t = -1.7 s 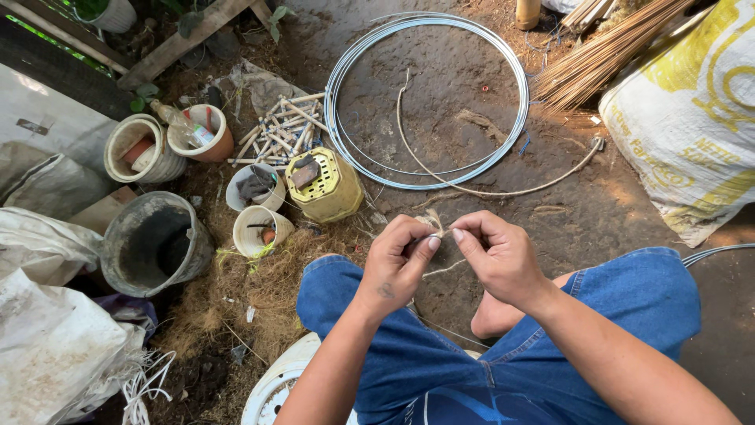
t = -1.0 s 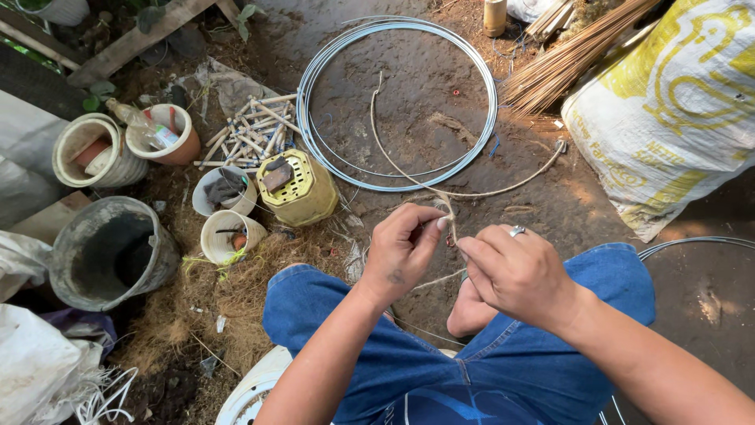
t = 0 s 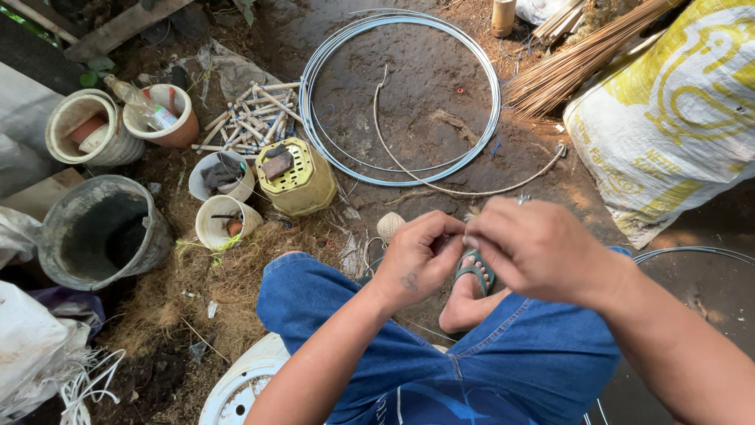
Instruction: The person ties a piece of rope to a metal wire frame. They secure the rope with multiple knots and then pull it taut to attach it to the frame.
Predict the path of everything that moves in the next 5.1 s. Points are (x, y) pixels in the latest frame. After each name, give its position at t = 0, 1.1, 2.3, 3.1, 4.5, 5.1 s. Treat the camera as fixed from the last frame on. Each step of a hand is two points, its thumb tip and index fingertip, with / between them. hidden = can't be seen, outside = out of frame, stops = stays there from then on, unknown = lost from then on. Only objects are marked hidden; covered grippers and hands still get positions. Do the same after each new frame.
twine-wrapped bent wire: hidden (441, 201) (458, 230) (466, 224) (453, 202) (458, 242)
jute twine: (467, 241) (437, 229) (456, 234) (472, 235) (452, 231) (455, 245)
left hand: (461, 240)/(465, 232) (438, 209)/(437, 206) (457, 240)/(449, 241) (461, 237)/(458, 233) (447, 209)/(440, 210) (446, 253)/(444, 249)
right hand: (479, 249)/(478, 236) (441, 239)/(434, 233) (457, 225)/(451, 229) (492, 247)/(489, 234) (460, 252)/(460, 246) (456, 230)/(450, 235)

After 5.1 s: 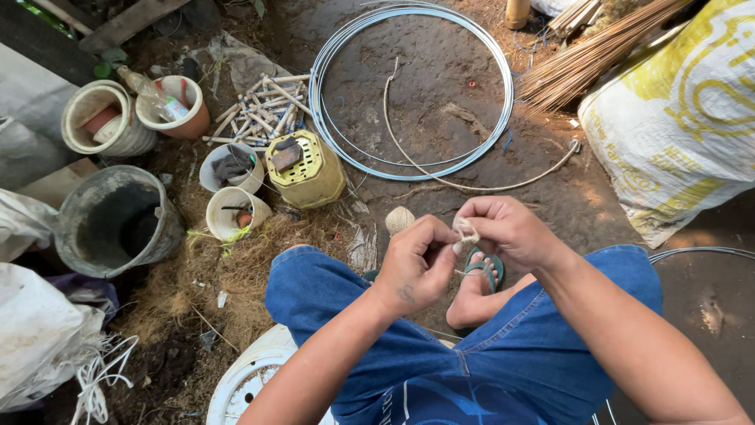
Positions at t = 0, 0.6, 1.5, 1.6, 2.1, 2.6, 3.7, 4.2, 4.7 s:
twine-wrapped bent wire: (466, 235) (454, 215) (462, 220) (469, 222) (486, 235) (475, 212) (461, 214) (465, 229) (502, 229)
jute twine: (462, 237) (450, 228) (461, 241) (464, 250) (473, 229) (469, 245) (461, 245) (479, 231) (494, 250)
left hand: (454, 245)/(452, 242) (446, 226)/(442, 225) (449, 229)/(446, 231) (455, 231)/(454, 228) (462, 247)/(470, 238) (460, 224)/(457, 222) (452, 220)/(451, 215) (453, 236)/(452, 234) (478, 240)/(489, 233)
right hand: (464, 222)/(458, 227) (457, 228)/(452, 232) (469, 251)/(465, 253) (477, 274)/(474, 266) (473, 216)/(468, 223) (485, 281)/(479, 270) (473, 270)/(470, 264) (487, 232)/(480, 233) (512, 302)/(510, 273)

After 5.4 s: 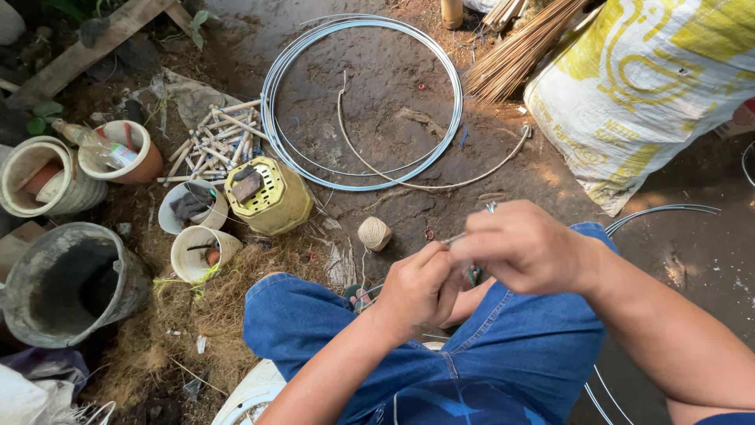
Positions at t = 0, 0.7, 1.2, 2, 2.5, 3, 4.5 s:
twine-wrapped bent wire: (469, 249) (479, 266) (451, 232) (455, 239) (472, 268) (458, 240) (454, 253)
jute twine: (452, 240) (456, 246) (450, 261) stops
left hand: (457, 271)/(461, 264) (450, 280)/(457, 269) (434, 245)/(434, 239) (430, 256)/(437, 247) (444, 283)/(449, 274) (437, 254)/(437, 252) (428, 270)/(430, 264)
right hand: (478, 261)/(461, 261) (452, 229)/(446, 232) (473, 292)/(463, 277) (459, 298)/(448, 288) (442, 240)/(438, 247) (473, 295)/(457, 283) (448, 253)/(441, 257)

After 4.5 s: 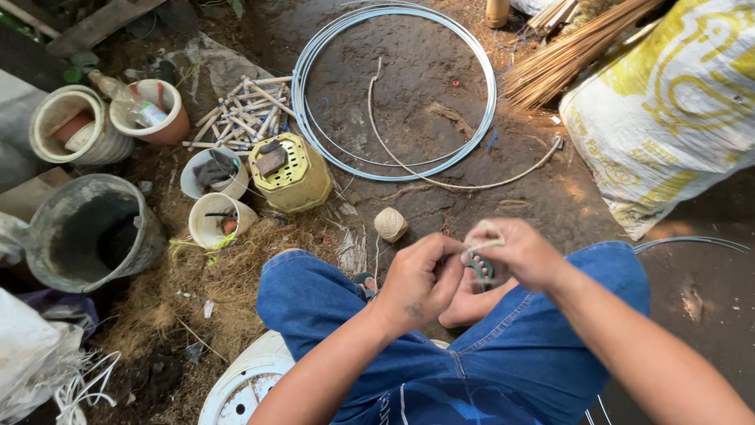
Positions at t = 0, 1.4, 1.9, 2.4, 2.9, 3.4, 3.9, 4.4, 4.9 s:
twine-wrapped bent wire: (487, 243) (483, 231) (506, 267) (515, 271) (487, 261) (504, 271) (462, 227) (468, 228) (458, 213)
jute twine: (473, 254) (463, 258) (477, 240) (484, 246) (461, 250) (471, 257) (455, 242) stops
left hand: (458, 258)/(462, 252) (456, 247)/(457, 243) (485, 276)/(478, 271) (486, 281)/(483, 276) (459, 273)/(464, 265) (480, 282)/(484, 274) (445, 243)/(440, 235) (449, 242)/(447, 237) (442, 231)/(438, 225)
right hand: (473, 246)/(465, 249) (488, 294)/(475, 276) (476, 214)/(472, 216) (479, 217)/(474, 221) (461, 235)/(454, 238) (465, 243)/(455, 245) (470, 238)/(463, 245) (479, 233)/(471, 237) (481, 242)/(470, 243)

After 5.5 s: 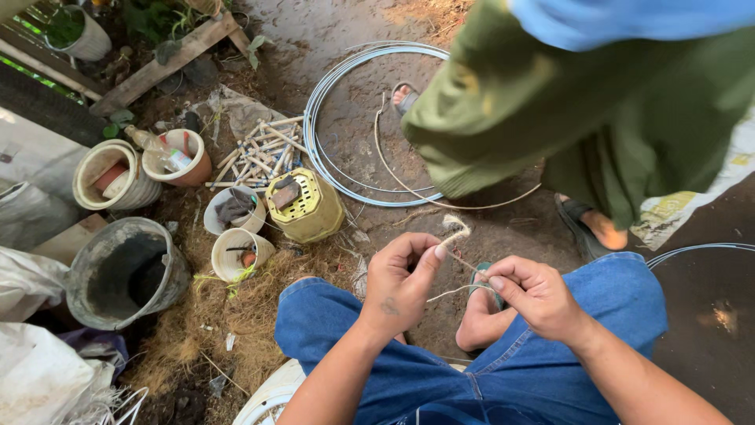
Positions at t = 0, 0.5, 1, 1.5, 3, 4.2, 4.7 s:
twine-wrapped bent wire: (458, 233) (436, 240) (432, 247) (431, 248) (479, 239) stops
jute twine: (466, 264) (454, 264) (453, 269) (451, 270) (478, 268) stops
left hand: (441, 250)/(441, 249) (423, 254)/(424, 247) (418, 261)/(417, 253) (419, 260)/(418, 252) (461, 255)/(462, 251) stops
right hand: (494, 284)/(484, 280) (480, 278)/(474, 279) (481, 281)/(475, 284) (482, 284)/(476, 287) (496, 278)/(485, 276) stops

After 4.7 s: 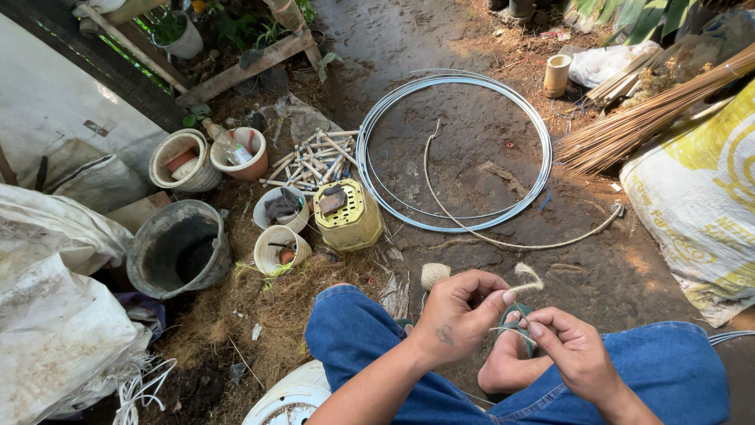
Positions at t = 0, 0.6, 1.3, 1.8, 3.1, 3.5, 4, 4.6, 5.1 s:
twine-wrapped bent wire: (528, 284) (515, 268) (524, 272) hidden (513, 270) (525, 274) (532, 334) (514, 265) (538, 279)
jute twine: (519, 316) (515, 309) (516, 305) (519, 299) (504, 301) (500, 307) (510, 299) (504, 302) (494, 302)
left hand: (507, 297)/(507, 293) (494, 280)/(498, 275) (500, 286)/(500, 283) (527, 325)/(524, 320) (489, 285)/(490, 282) (495, 289)/(496, 284) (506, 304)/(496, 311) (491, 283)/(489, 280) (510, 309)/(503, 303)
right hand: (536, 330)/(522, 326) (544, 352)/(535, 342) (537, 344)/(525, 327) (526, 293)/(522, 285) (518, 318)/(507, 317) (516, 354)/(498, 334) (528, 297)/(514, 301) (527, 332)/(518, 324) (509, 314)/(496, 307)

